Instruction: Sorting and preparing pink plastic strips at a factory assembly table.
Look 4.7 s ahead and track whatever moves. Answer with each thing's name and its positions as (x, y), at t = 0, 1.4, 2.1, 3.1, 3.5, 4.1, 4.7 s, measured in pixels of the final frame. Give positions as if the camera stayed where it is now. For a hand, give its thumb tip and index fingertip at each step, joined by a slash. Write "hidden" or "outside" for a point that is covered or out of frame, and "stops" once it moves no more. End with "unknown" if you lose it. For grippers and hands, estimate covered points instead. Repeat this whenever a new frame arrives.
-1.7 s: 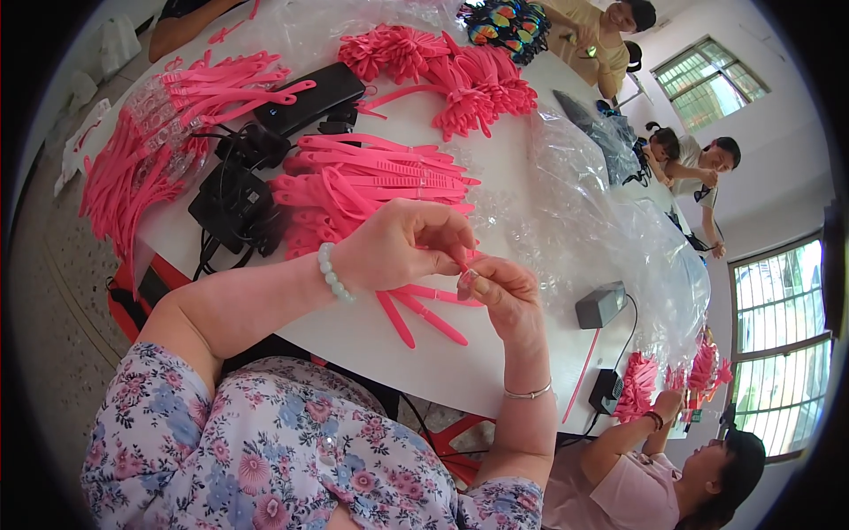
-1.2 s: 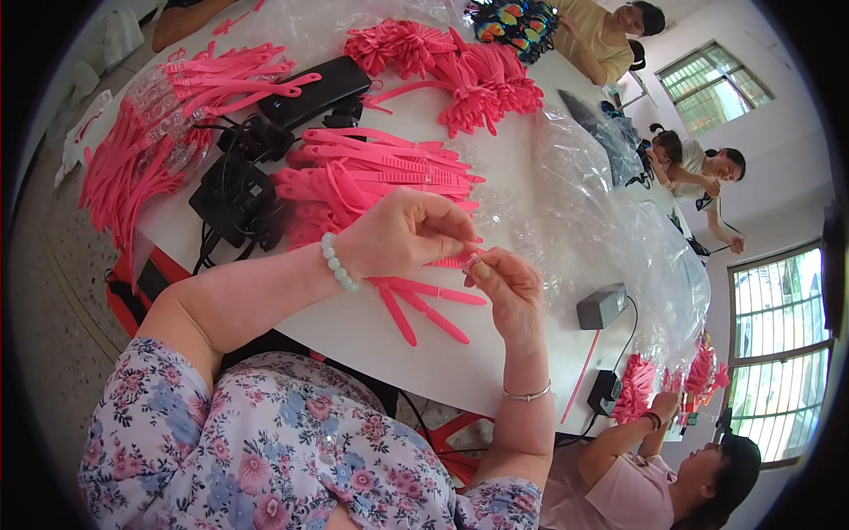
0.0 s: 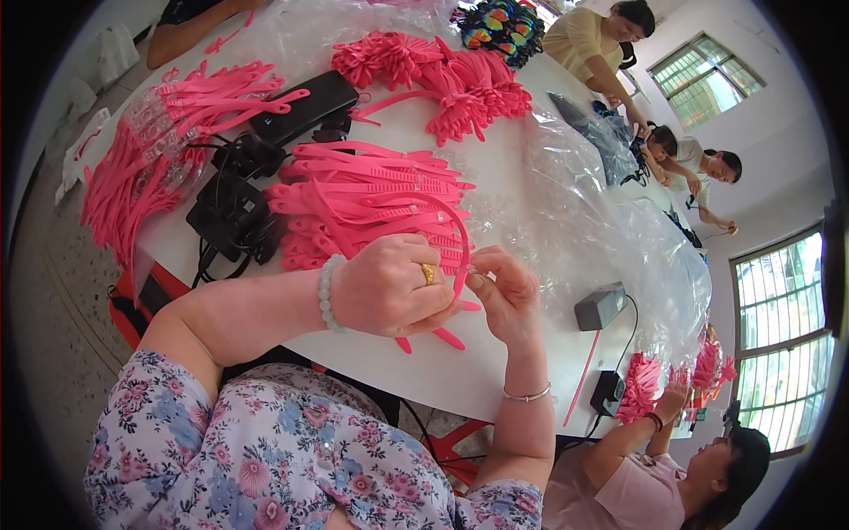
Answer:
pink plastic strap: (459, 228) (444, 255) (435, 250) (443, 259) (438, 250) (438, 249) (463, 260)
clear plastic buckle: (472, 272) (465, 261) (460, 261) (469, 276) (458, 262) (457, 260) hidden
left hand: (448, 296)/(433, 296) (439, 228)/(439, 242) (444, 259)/(437, 257) (448, 276)/(458, 262) (445, 268)/(457, 251) (447, 261)/(452, 246) (445, 255)/(451, 243)

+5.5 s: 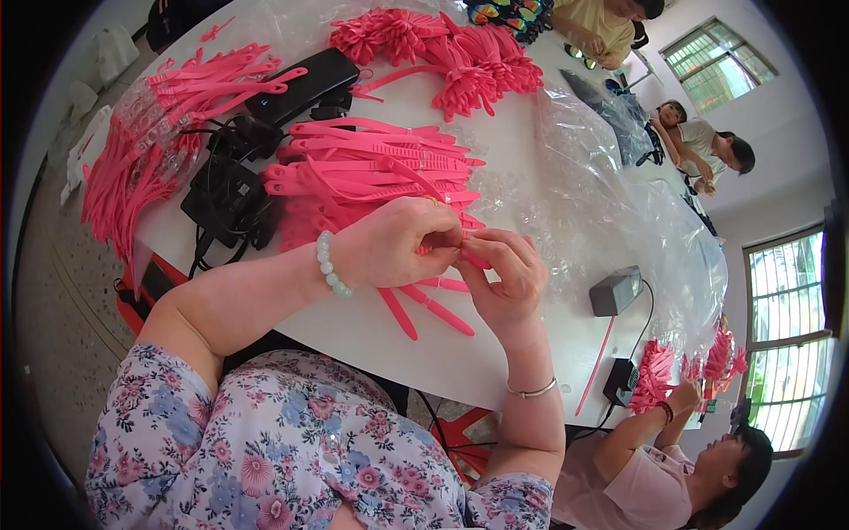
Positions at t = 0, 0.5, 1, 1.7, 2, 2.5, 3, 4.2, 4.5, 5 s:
pink plastic strap: (443, 212) (460, 249) (460, 246) (458, 232) (462, 242) (455, 241) (437, 240) (387, 190) (406, 211) (411, 225)
clear plastic buckle: hidden hidden hidden (483, 252) (477, 260) (482, 248) (499, 232) (414, 168) (437, 207) (439, 228)
left hand: (446, 256)/(449, 245) (437, 244)/(434, 241) (433, 238)/(431, 237) (451, 225)/(460, 212) (448, 254)/(457, 242) (446, 237)/(471, 227) (470, 227)/(472, 232) (421, 182)/(422, 169) (442, 223)/(441, 193) (444, 237)/(452, 224)
right hand: (461, 257)/(470, 245) (460, 259)/(469, 253) (465, 255)/(473, 245) (472, 251)/(479, 238) (465, 265)/(480, 242) (491, 256)/(502, 249) (514, 264)/(523, 233) (478, 200)/(476, 188) (465, 223)/(467, 206) (486, 232)/(485, 228)

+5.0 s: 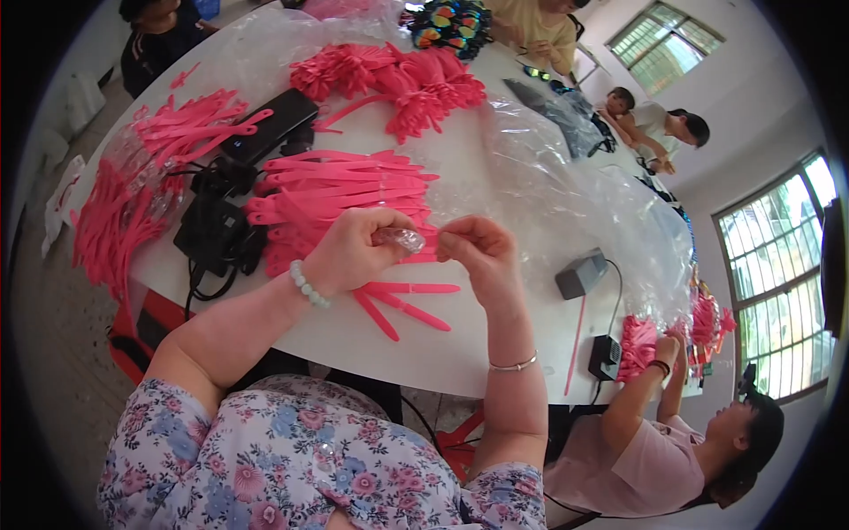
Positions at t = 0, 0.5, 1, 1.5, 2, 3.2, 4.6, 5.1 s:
pink plastic strap: (377, 240) (365, 234) (372, 254) (371, 248) (376, 244) (366, 263) (368, 263) (369, 269)
clear plastic buckle: (402, 238) (389, 225) (399, 217) (406, 226) (408, 237) (397, 245) stops
pink plastic strap: hidden (427, 223) (484, 241) (463, 261) (438, 274) stops
left hand: (408, 246)/(413, 233) (402, 233)/(404, 218) (393, 226)/(406, 210) (399, 229)/(411, 213) (398, 242)/(408, 226) (390, 238)/(404, 234) (384, 232)/(389, 214) (388, 236)/(392, 221)
right hand: (444, 235)/(443, 232) (439, 233)/(434, 214) (613, 238)/(601, 222) (453, 234)/(444, 222) (428, 235)/(421, 235) (420, 245)/(413, 247) (410, 250)/(406, 233) (417, 249)/(410, 234)

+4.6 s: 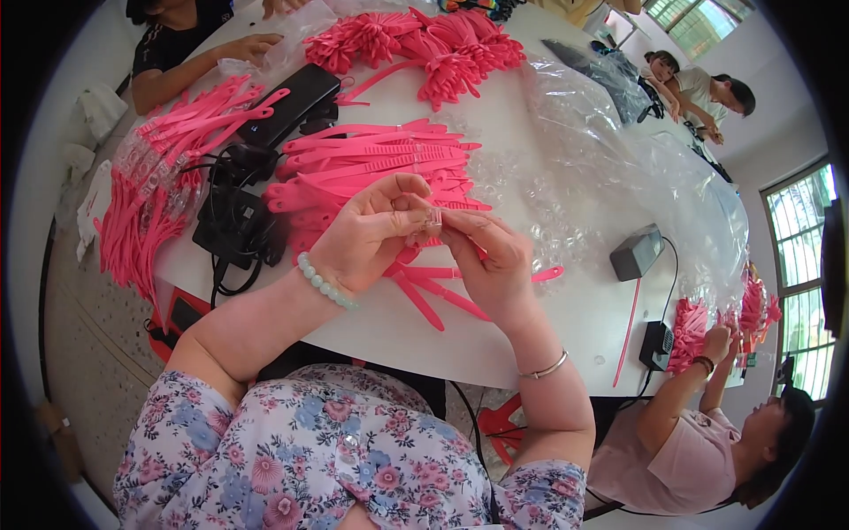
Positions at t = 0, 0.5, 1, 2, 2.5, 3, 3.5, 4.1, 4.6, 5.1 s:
pink plastic strap: (403, 249) (404, 256) (422, 236) (417, 235) (415, 258) (415, 248) (420, 248) (417, 243) stops
clear plastic buckle: (431, 219) (434, 222) (453, 231) (452, 227) (450, 227) (457, 226) (444, 234) stops
pink plastic strap: (491, 256) (487, 257) (500, 253) (472, 234) (467, 229) (482, 221) (466, 231) (474, 225) stops
left hand: (419, 213)/(425, 192) (425, 218)/(429, 200) (444, 236)/(452, 222) (451, 234)/(459, 221) (444, 224)/(457, 220) (455, 232)/(463, 211) (455, 246)/(459, 219) (456, 243)/(459, 217) (455, 240)/(455, 212) (455, 247)/(456, 220)
right hand: (451, 232)/(446, 213) (459, 230)/(451, 214) (461, 230)/(467, 238) (459, 223)/(460, 238) (474, 206)/(470, 229) (500, 201)/(498, 223) (470, 215)/(468, 243) (489, 206)/(481, 229) (499, 199)/(481, 231) (503, 200)/(485, 229)

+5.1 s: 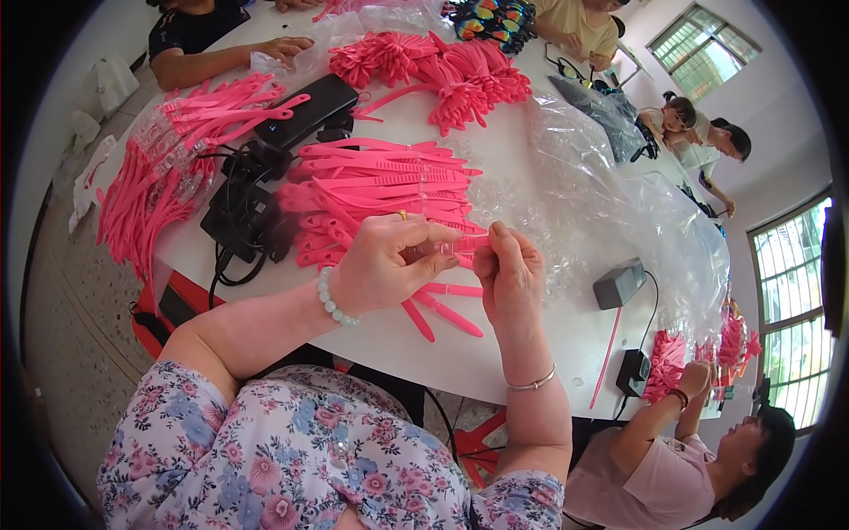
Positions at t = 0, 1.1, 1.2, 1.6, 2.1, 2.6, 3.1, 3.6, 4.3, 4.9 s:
pink plastic strap: (475, 242) (459, 258) (459, 258) (460, 251) (453, 262) (462, 267) (465, 268) (462, 257) (448, 263) (454, 260)
left hand: (453, 261)/(456, 237) (440, 240)/(450, 236) (440, 243)/(450, 239) (440, 238)/(443, 239) (423, 258)/(426, 259) (431, 262)/(439, 259) (438, 275)/(440, 272) (445, 261)/(443, 258) (446, 275)/(445, 254) (435, 266)/(444, 251)
right hand: (501, 223)/(482, 248) (442, 262)/(449, 249) (442, 263)/(449, 249) (454, 265)/(460, 247) (455, 273)/(456, 256) (456, 276)/(455, 256) (471, 276)/(468, 259) (467, 266)/(462, 254) (464, 268)/(463, 266) (459, 261)/(462, 260)

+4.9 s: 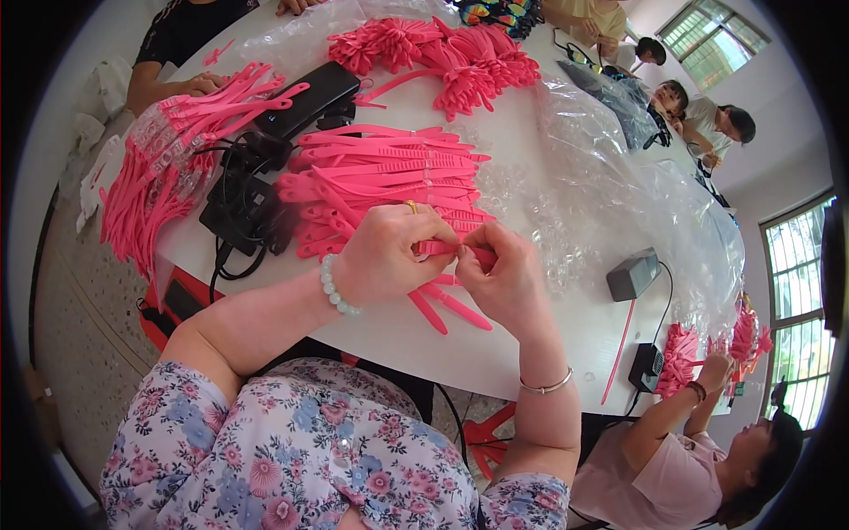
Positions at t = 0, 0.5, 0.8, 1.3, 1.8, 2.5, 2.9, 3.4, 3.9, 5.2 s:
pink plastic strap: (414, 250) (414, 248) (415, 250) (417, 251) (412, 244) (444, 285) (183, 232) (163, 183) (148, 215) hidden
clear plastic buckle: hidden hidden hidden hidden (425, 241) (506, 283) (179, 245) (191, 149) (167, 178) hidden
pink plastic strap: (462, 250) (461, 247) (463, 247) (467, 247) (470, 242) (596, 262) (402, 168) (265, 116) (260, 115) hidden
left hand: (442, 256)/(451, 241) (442, 256)/(447, 243) (444, 253)/(444, 242) (445, 255)/(441, 243) (446, 254)/(456, 224) (460, 300)/(492, 273) (160, 262)/(161, 246) (152, 197)/(146, 194) (147, 222)/(141, 220) (249, 93)/(254, 89)
right hand: (468, 251)/(470, 250) (472, 249)/(478, 247) (476, 249)/(482, 246) (480, 248)/(487, 245) (487, 244)/(491, 245) (629, 243)/(639, 228) (442, 160)/(418, 146) (258, 101)/(262, 93) (284, 84)/(291, 78) (533, 223)/(530, 217)

